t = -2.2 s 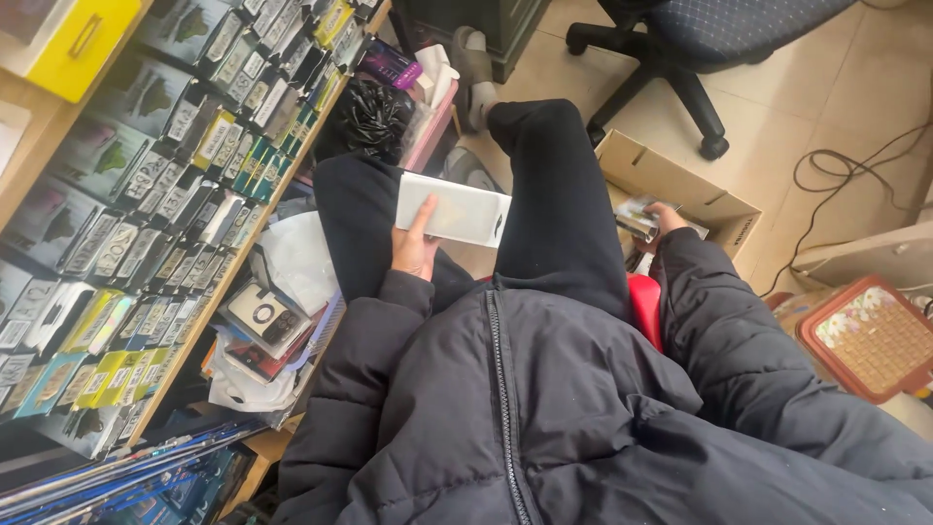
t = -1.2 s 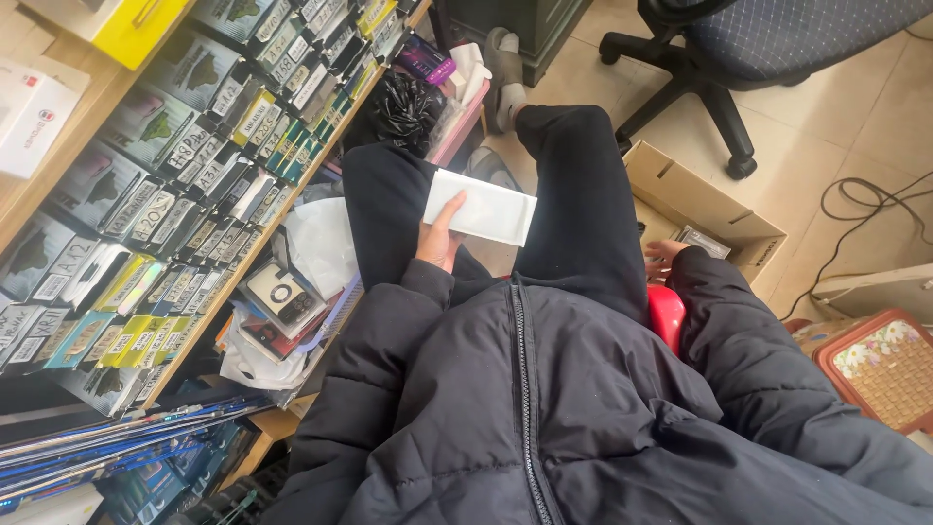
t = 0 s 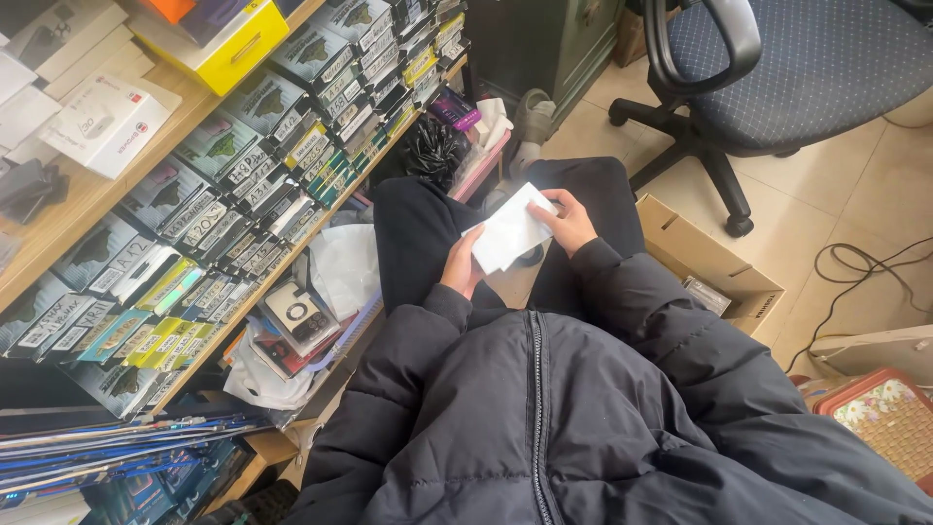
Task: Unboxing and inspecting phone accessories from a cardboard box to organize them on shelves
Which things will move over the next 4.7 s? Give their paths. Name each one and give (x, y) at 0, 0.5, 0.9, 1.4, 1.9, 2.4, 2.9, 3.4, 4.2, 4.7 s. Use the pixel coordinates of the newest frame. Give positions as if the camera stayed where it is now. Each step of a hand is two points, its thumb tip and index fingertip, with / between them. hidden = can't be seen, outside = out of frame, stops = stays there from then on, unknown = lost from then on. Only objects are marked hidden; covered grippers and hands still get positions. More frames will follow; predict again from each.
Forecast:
stack of white screen protector sleeves: (500, 238) (512, 258) (505, 254) (491, 249) (483, 250) (497, 266) (498, 269) (495, 264) stops
white paper sleeve: (515, 225) (515, 245) (513, 245) (509, 250) (521, 235) (518, 247) (512, 254) (508, 250) (487, 232) (477, 228)
glass screen protector with gold logo: hidden hidden hidden hidden hidden hidden (527, 252) (535, 201) (523, 212) (511, 204)
left hand: (488, 222)/(489, 222) (520, 229)/(522, 232) (509, 233)/(513, 233) (501, 234)/(499, 227) (490, 231)/(465, 213) (503, 241)/(510, 243) (518, 245)/(516, 252) (511, 238)/(510, 248) (508, 232)/(506, 248) (488, 230)/(489, 245)
right hand: (530, 204)/(540, 194) (524, 204)/(517, 205) (517, 209)/(509, 204) (512, 214)/(515, 208) (537, 195)/(537, 188) (528, 199)/(526, 201) (524, 205)/(523, 211) (547, 184)/(551, 197) (537, 192)/(550, 166) (511, 215)/(500, 202)

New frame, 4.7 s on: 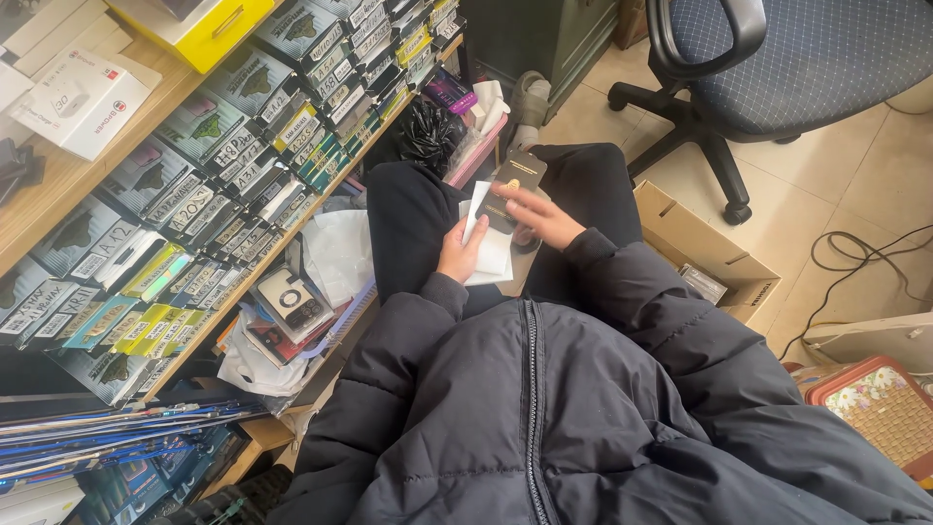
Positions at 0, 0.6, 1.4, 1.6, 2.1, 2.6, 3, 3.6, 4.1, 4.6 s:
right hand: (510, 202)/(499, 188) (519, 191)/(516, 165) (509, 203)/(502, 183) (505, 213)/(491, 205) (503, 223)/(488, 213) (516, 196)/(517, 169) (516, 194)/(513, 168) (518, 191)/(517, 163) (512, 198)/(506, 175) (506, 211)/(493, 200)

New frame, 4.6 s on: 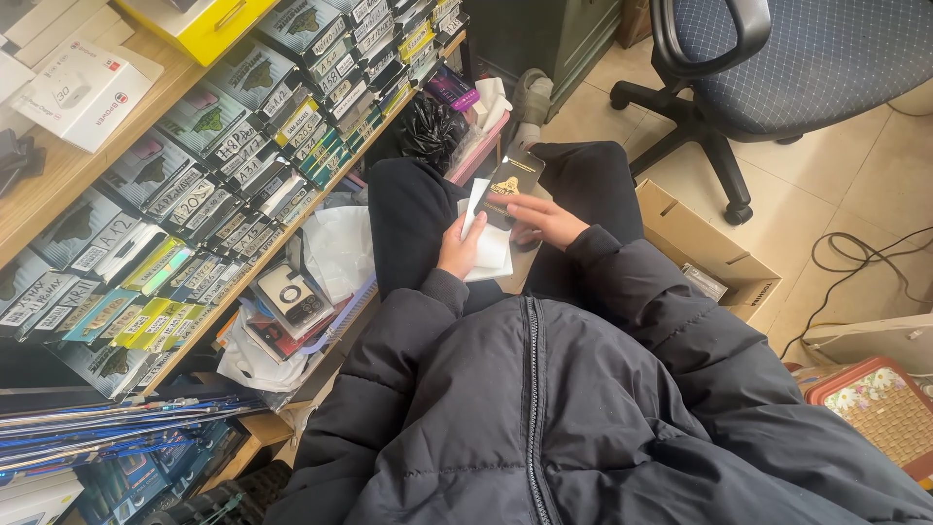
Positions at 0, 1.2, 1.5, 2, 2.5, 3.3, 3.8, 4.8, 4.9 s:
right hand: (508, 207)/(495, 196) (503, 219)/(487, 206) (520, 191)/(522, 161) (506, 211)/(494, 195) (503, 218)/(490, 210) (510, 197)/(502, 179) (502, 213)/(490, 200) (508, 204)/(497, 182) (504, 215)/(489, 203)

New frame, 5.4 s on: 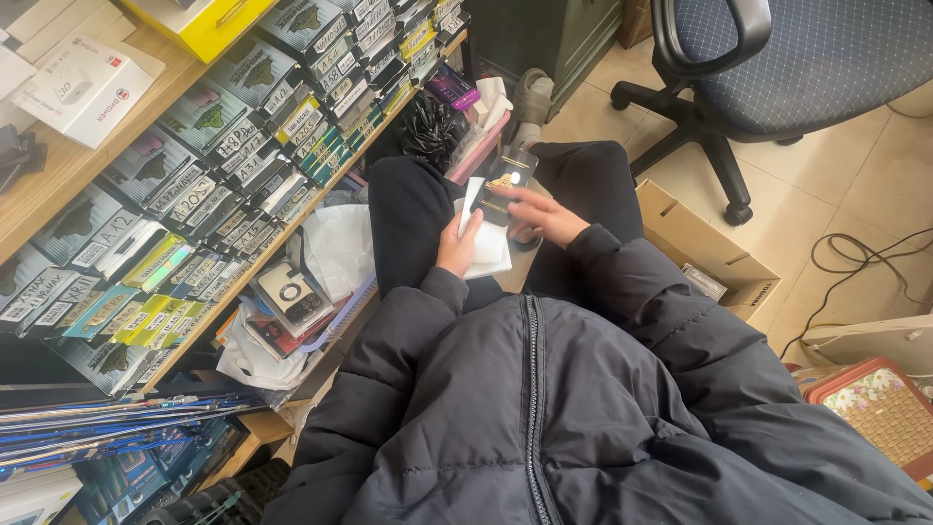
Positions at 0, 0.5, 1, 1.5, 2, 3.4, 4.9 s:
white paper sleeve: (469, 209) (475, 211) (492, 211) (501, 249) (504, 251) (504, 254) (519, 203)
glass screen protector with gold logo: (504, 185) (511, 189) (523, 189) (538, 180) (532, 176) (518, 197) hidden
left hand: (485, 210)/(486, 215) (494, 210)/(494, 220) (504, 213)/(506, 219) (495, 219)/(501, 225) (503, 220)/(506, 225) (498, 224)/(500, 226) (480, 210)/(494, 210)
right hand: (509, 206)/(497, 188) (530, 179)/(543, 152) (529, 179)/(525, 183) (541, 171)/(540, 173) (542, 169)/(541, 165) (528, 190)/(523, 178) (542, 184)/(546, 161)

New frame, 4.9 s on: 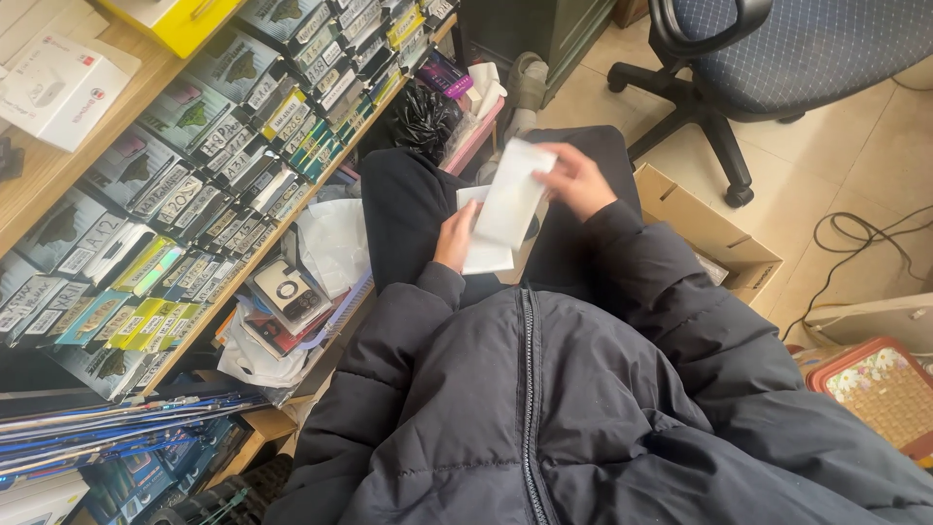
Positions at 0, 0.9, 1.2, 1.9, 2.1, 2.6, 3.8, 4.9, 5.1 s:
stack of white screen protector sleeves: (483, 236) (487, 228) (487, 231) (487, 231) (486, 231) (484, 232) (481, 230) (471, 191) (449, 202)
white paper sleeve: (513, 193) (676, 256) (662, 282) hidden hidden hidden hidden hidden hidden
white paper sleeve: hidden hidden hidden hidden hidden (497, 228) (534, 176) (506, 185) (472, 211)
left hand: (473, 201)/(488, 201) (477, 203)/(501, 207) (478, 204)/(502, 208) (477, 206)/(502, 208) (480, 215)/(500, 208) (493, 220)/(500, 206) (454, 205)/(474, 189) (482, 205)/(471, 187) (484, 192)/(469, 195)
right hand: (535, 172)/(539, 148) (694, 262)/(702, 262) (668, 285)/(673, 290) (653, 288)/(656, 292) (651, 225)/(655, 227) (521, 167)/(527, 158) (575, 157)/(569, 149) (529, 180)/(533, 175) (495, 223)/(493, 213)

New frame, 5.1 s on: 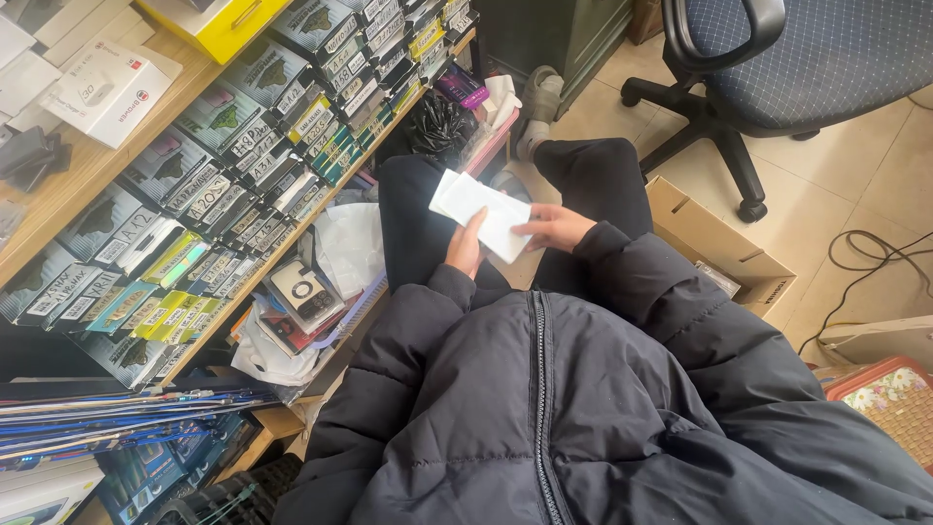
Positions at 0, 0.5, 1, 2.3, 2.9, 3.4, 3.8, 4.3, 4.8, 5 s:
stack of white screen protector sleeves: (466, 206) (495, 229) (494, 236) (502, 242) stops
white paper sleeve: (488, 216) (511, 233) (524, 208) (524, 232) (522, 236) (523, 234) (519, 230) (507, 222) (498, 211) (494, 209)
glass screen protector with gold logo: hidden hidden hidden hidden hidden (537, 224) (541, 198) (575, 163) (536, 196) (530, 192)
left hand: (501, 196)/(486, 200) (528, 215)/(516, 215) (496, 218)/(481, 204) (529, 229)/(528, 228) (532, 232)/(530, 228) (528, 227)/(526, 229) (523, 223)/(522, 228) (507, 213)/(510, 221) (513, 216)/(510, 233) (505, 216)/(503, 232)
right hand: (511, 227)/(508, 218) (522, 200)/(523, 194) (542, 179)/(544, 167) (532, 185)/(528, 196) (533, 192)/(532, 196) (540, 178)/(537, 184) (537, 177)/(537, 181) (589, 149)/(587, 157) (544, 177)/(566, 142) (531, 188)/(521, 170)

